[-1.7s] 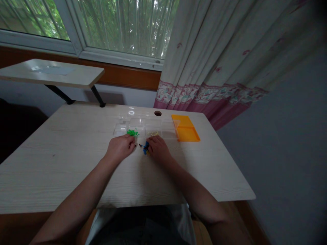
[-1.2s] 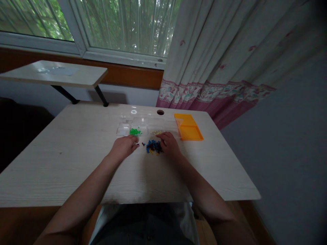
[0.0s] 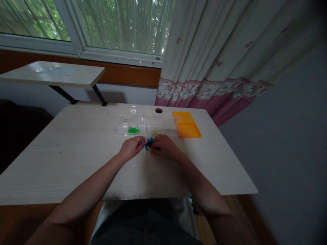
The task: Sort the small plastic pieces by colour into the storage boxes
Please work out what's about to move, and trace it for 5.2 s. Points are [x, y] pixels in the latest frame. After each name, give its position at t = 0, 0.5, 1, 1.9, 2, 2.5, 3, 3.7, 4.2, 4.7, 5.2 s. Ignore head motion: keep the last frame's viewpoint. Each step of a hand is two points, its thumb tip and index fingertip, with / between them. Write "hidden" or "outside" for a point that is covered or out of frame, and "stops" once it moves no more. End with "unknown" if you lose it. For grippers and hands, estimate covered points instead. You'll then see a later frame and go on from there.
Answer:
small yellow plastic piece: [150, 150] [150, 143] [147, 140] hidden hidden hidden hidden hidden hidden hidden hidden
small yellow plastic piece: hidden hidden hidden [150, 147] [150, 147] [147, 140] hidden hidden hidden hidden hidden
left hand: [144, 143]/[144, 143] [144, 142]/[146, 140] [145, 142]/[146, 143] [120, 126]/[120, 127] [121, 126]/[121, 127] [147, 142]/[147, 142] [130, 130]/[129, 132] [119, 127]/[118, 129] [131, 130]/[131, 131] [146, 142]/[145, 144] [131, 130]/[131, 131]
right hand: [153, 151]/[153, 150] [152, 143]/[152, 143] [149, 143]/[148, 142] [151, 148]/[150, 148] [151, 147]/[150, 147] [149, 142]/[149, 142] [151, 147]/[149, 147] [150, 147]/[150, 147] [150, 144]/[149, 144] [148, 143]/[147, 143] [150, 148]/[149, 148]

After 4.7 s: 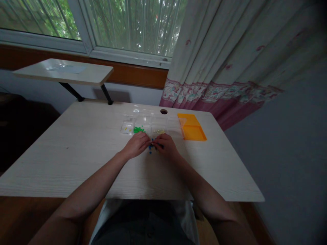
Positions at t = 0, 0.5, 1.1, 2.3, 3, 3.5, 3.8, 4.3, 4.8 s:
small yellow plastic piece: hidden hidden hidden hidden hidden hidden [166, 144] [158, 140] [151, 137]
left hand: [151, 143]/[149, 145] [137, 130]/[136, 131] [126, 124]/[126, 125] [148, 137]/[147, 139] [125, 122]/[124, 124] [124, 122]/[124, 123] [128, 124]/[129, 124] [152, 140]/[152, 145] [149, 137]/[150, 138]
right hand: [153, 143]/[152, 143] [154, 149]/[153, 148] [156, 145]/[155, 145] [159, 141]/[158, 141] [158, 147]/[157, 148] [157, 146]/[157, 147] [158, 141]/[157, 142] [156, 142]/[154, 141] [159, 140]/[156, 138]

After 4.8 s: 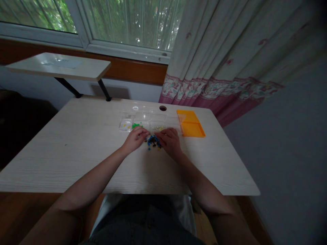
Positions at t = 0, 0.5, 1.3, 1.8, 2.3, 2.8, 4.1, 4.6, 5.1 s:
left hand: [148, 133]/[148, 135] [125, 119]/[126, 121] [129, 121]/[130, 121] [153, 142]/[152, 144] [134, 125]/[135, 127] [124, 119]/[126, 119] [147, 132]/[149, 134] [127, 119]/[130, 119] [121, 117]/[124, 115]
right hand: [158, 137]/[155, 135] [161, 149]/[159, 149] [157, 143]/[157, 144] [154, 142]/[153, 142] [159, 143]/[157, 143] [159, 145]/[157, 146] [158, 140]/[156, 139] [162, 146]/[160, 147] [160, 139]/[159, 139]

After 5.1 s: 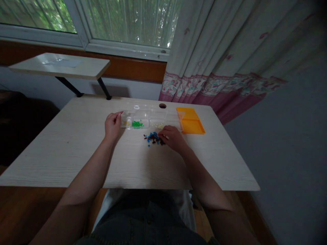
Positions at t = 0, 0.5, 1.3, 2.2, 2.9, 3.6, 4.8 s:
small yellow plastic piece: [167, 137] [151, 133] hidden hidden hidden hidden hidden
left hand: [121, 115]/[123, 113] [151, 134]/[152, 140] [128, 117]/[129, 119] [123, 117]/[123, 118] [123, 118]/[123, 118] [122, 116]/[122, 118] [143, 128]/[144, 129]
right hand: [160, 136]/[158, 136] [155, 134]/[153, 133] [164, 135]/[162, 134] [164, 137]/[161, 136] [165, 136]/[162, 136] [163, 134]/[161, 135] [159, 133]/[154, 128]

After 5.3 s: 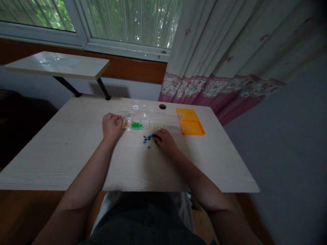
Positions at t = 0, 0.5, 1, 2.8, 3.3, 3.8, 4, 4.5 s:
small blue plastic piece: hidden hidden hidden hidden hidden hidden [162, 128] [170, 126]
right hand: [156, 137]/[153, 136] [161, 132]/[160, 133] [162, 131]/[162, 134] [165, 130]/[162, 127] [149, 144]/[146, 141] [148, 141]/[148, 141] [163, 128]/[164, 129] [173, 125]/[173, 126]

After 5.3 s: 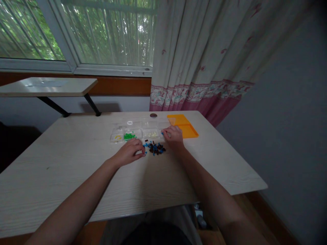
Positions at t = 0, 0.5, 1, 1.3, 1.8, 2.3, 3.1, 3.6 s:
small blue plastic piece: [146, 153] [146, 153] [146, 149] [145, 144] [146, 143] [154, 138] [164, 131] [164, 130]
left hand: [145, 155]/[144, 154] [146, 154]/[146, 152] [146, 151]/[145, 151] [145, 145]/[145, 146] [144, 143]/[145, 145] [141, 144]/[142, 145] [142, 147]/[144, 146] [140, 148]/[144, 146]
right hand: [164, 131]/[163, 132] [161, 132]/[160, 133] [151, 145]/[149, 145] [148, 147]/[145, 144] [147, 145]/[148, 144] [168, 128]/[168, 130] [166, 129]/[165, 131] [166, 129]/[164, 132]

